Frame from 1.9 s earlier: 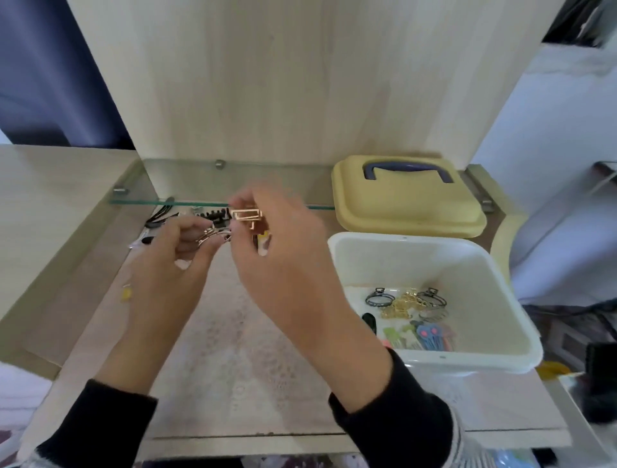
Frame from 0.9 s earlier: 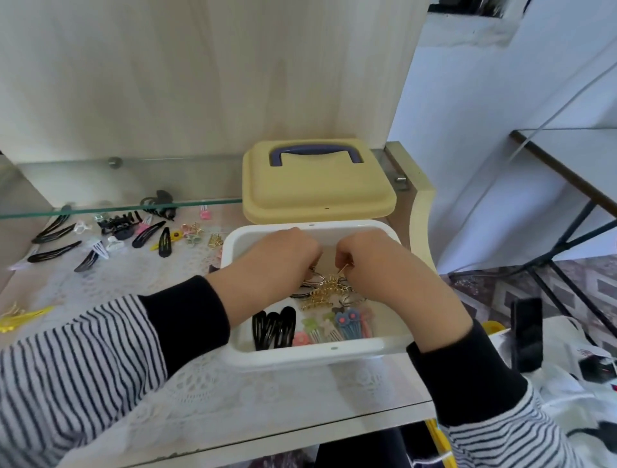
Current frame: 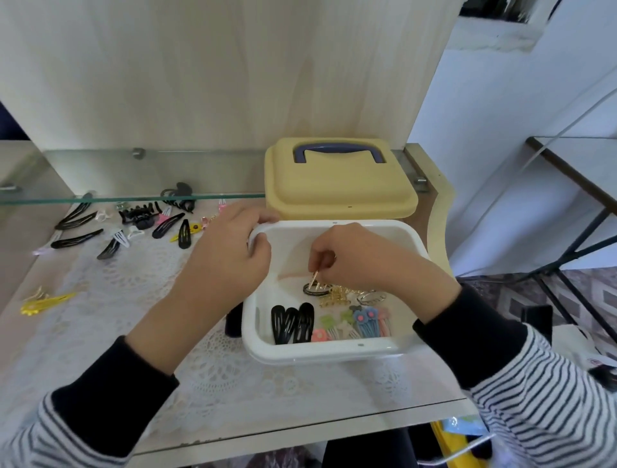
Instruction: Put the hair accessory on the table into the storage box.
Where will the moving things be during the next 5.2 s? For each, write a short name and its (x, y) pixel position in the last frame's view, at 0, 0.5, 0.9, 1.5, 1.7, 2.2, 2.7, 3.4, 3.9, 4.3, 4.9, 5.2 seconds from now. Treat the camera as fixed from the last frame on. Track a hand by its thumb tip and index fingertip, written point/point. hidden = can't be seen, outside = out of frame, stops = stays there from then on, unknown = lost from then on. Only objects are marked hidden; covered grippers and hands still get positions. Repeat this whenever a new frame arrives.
gold rectangular claw clip: (314, 281) (289, 296) (275, 292) stops
yellow sunflower snap clip: (45, 304) (45, 304) (45, 304) (45, 304) (45, 304) (45, 304) (52, 298) (51, 284) (70, 286) (79, 288) (82, 258) (200, 224)
black snap clip: (184, 234) (184, 234) (184, 234) (184, 234) (184, 234) (184, 234) (184, 234) (170, 241) (170, 234) (155, 232) (118, 225) (246, 171)
left hand: (260, 234)/(278, 217) (252, 238)/(273, 221) (254, 237)/(274, 220) (208, 224)/(229, 212) (161, 244)/(170, 231) (51, 303)/(54, 269) (49, 310)/(47, 288) (42, 302)/(45, 277) (57, 294)/(76, 272) (75, 292)/(80, 282) (85, 262)/(88, 250) (190, 212)/(191, 199)
right hand: (324, 269)/(309, 270) (290, 285)/(283, 284) (290, 273)/(274, 264) (259, 209)/(245, 211) (170, 217)/(151, 210) (145, 267)/(152, 230) (161, 268)/(174, 246) (159, 252)/(181, 244) (162, 258)/(163, 241) (173, 270)/(162, 255) (112, 227)/(100, 215) (258, 171)/(241, 162)

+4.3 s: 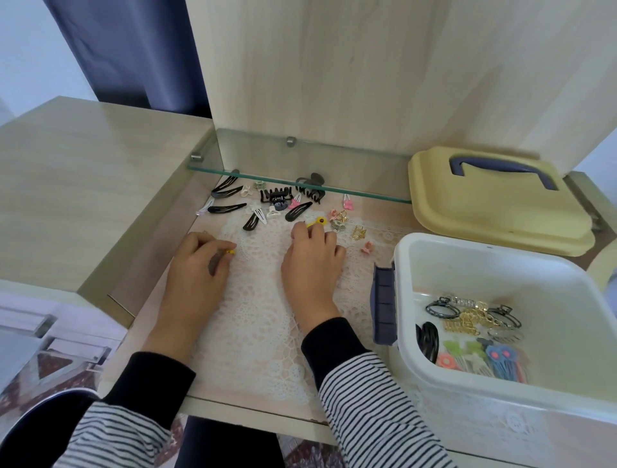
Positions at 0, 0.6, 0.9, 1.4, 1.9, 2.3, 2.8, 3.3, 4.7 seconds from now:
yellow sunflower snap clip: (230, 252) (258, 229) (395, 223) (489, 336) (478, 358) (469, 355) stops
black snap clip: (303, 216) (305, 208) (448, 179) (508, 277) (507, 278) (502, 282) (435, 340) (424, 342) hidden
left hand: (227, 254)/(232, 246) (259, 233)/(263, 223) (386, 210)/(391, 198) (497, 320)/(503, 318) (478, 334)/(490, 341) (477, 249)/(486, 256) (419, 237)/(441, 235) (413, 236)/(439, 235) (249, 244)/(252, 230)
right hand: (301, 254)/(296, 237) (304, 209)/(296, 196) (467, 182)/(451, 170) (516, 273)/(496, 273) (517, 272)/(492, 269) (512, 273)/(496, 271) (435, 322)/(419, 326) (438, 298)/(414, 293) (292, 254)/(301, 235)

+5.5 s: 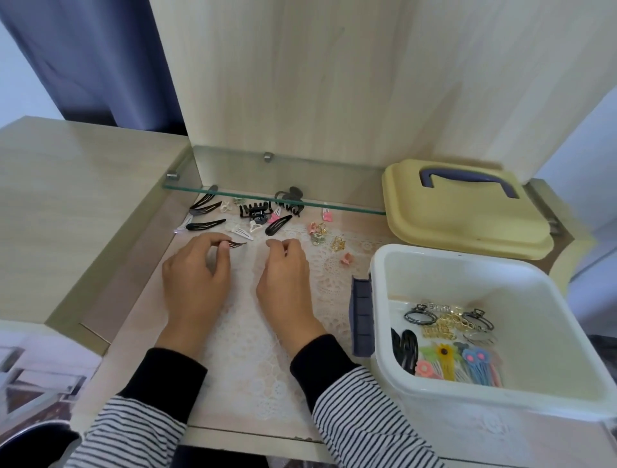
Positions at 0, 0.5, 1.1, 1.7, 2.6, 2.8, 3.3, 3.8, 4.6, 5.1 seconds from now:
black snap clip: (234, 244) (272, 215) (454, 300) (414, 349) (417, 352) hidden hidden hidden hidden hidden
yellow sunflower snap clip: (299, 240) (299, 244) (477, 299) (467, 348) (464, 367) stops
black snap clip: (278, 225) (278, 225) (278, 225) (278, 225) (278, 225) (278, 225) (278, 225) (278, 225) (278, 231) (279, 238)
left hand: (221, 245)/(228, 240) (253, 199)/(265, 191) (447, 271)/(458, 277) (410, 316)/(422, 327) (452, 282)/(445, 281) (456, 273)/(455, 274) (313, 225)/(320, 214) (224, 255)/(217, 233) (237, 245)/(231, 227) (235, 243)/(230, 235)
right hand: (272, 268)/(268, 247) (291, 241)/(295, 214) (468, 303)/(460, 289) (468, 344)/(454, 331) (471, 305)/(466, 307) (467, 283)/(461, 288) (406, 218)/(401, 199) (277, 250)/(279, 221) (275, 254)/(278, 238) (273, 246)/(290, 244)

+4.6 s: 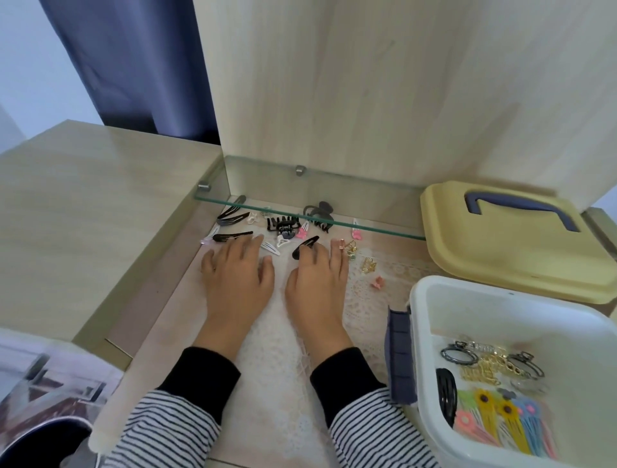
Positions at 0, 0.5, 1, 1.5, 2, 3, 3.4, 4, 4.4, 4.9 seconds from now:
black snap clip: (305, 247) (305, 255) (298, 254) (300, 247) (405, 219) (478, 369) (450, 402) (459, 403) hidden hidden
white snap clip: (270, 248) (270, 248) (278, 264) (272, 258) (307, 244) (489, 288) (480, 291) (507, 291) (527, 402) (532, 381)
left hand: (264, 261)/(258, 240) (261, 258)/(256, 249) (267, 258)/(263, 249) (275, 261)/(271, 252) (306, 239)/(305, 234) (483, 275)/(490, 267) (476, 273)/(479, 262) (514, 291)/(520, 291) (529, 381)/(526, 377) (545, 394)/(529, 385)
right hand: (302, 272)/(305, 254) (300, 263)/(317, 262) (303, 268)/(307, 263) (302, 262)/(301, 250) (422, 221)/(406, 225) (486, 357)/(467, 363) (450, 380)/(426, 383) (550, 340)/(518, 335) (559, 348)/(527, 339) (555, 344)/(520, 330)

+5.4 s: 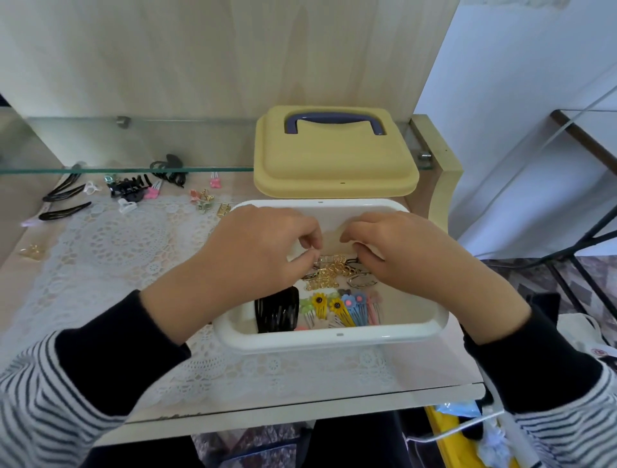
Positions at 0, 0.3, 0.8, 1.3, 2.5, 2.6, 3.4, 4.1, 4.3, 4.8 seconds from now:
small white claw clip: (126, 206) (126, 206) (126, 206) (126, 206) (126, 222) (126, 223) (190, 162) (233, 218) (243, 231) (266, 261)
small clear greenish claw clip: (203, 203) (203, 203) (203, 203) (203, 203) hidden hidden (187, 112) (245, 223) (255, 242) (274, 280)
left hand: (322, 243)/(322, 243) (280, 226)/(292, 222) (148, 228)/(153, 206) (110, 237)/(101, 211) (126, 224)/(124, 218) (127, 225)/(128, 215) (198, 168)/(183, 151) (278, 242)/(293, 245) (279, 244)/(293, 244) (247, 193)/(268, 188)
right hand: (357, 237)/(339, 236) (337, 227)/(321, 223) (164, 195)/(158, 177) (129, 233)/(145, 214) (178, 243)/(180, 223) (177, 243)/(179, 224) (173, 123)/(184, 102) (305, 276)/(296, 271) (299, 268)/(296, 269) (294, 219)/(290, 222)

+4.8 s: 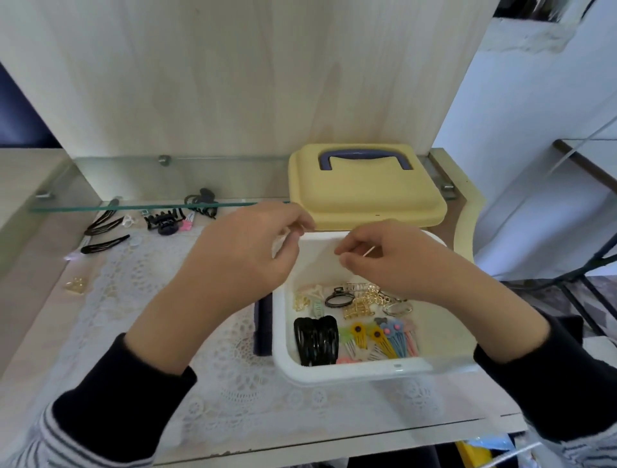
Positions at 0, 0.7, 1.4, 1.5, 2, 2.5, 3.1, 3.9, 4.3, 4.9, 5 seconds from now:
small gold claw clip: (75, 286) (76, 286) (77, 287) (77, 288) (66, 297) (69, 289) hidden hidden (302, 310) hidden hidden
small pink claw clip: (265, 255) (265, 255) hidden hidden hidden hidden (297, 220) (335, 299) (339, 313) hidden hidden
left hand: (299, 228)/(317, 223) (146, 274)/(126, 253) (76, 302)/(65, 270) (74, 301)/(69, 272) (64, 301)/(69, 276) (78, 284)/(75, 278) (257, 216)/(255, 206) (319, 286)/(326, 279) (331, 255)/(341, 246) (176, 239)/(180, 226) (153, 248)/(152, 232)
right hand: (340, 251)/(334, 254) (146, 276)/(155, 247) (210, 272)/(246, 238) (207, 277)/(239, 242) (227, 298)/(221, 265) (212, 329)/(196, 305) (278, 228)/(274, 214) (330, 305)/(326, 287) (352, 282)/(344, 271) (258, 213)/(245, 191) (200, 234)/(187, 206)

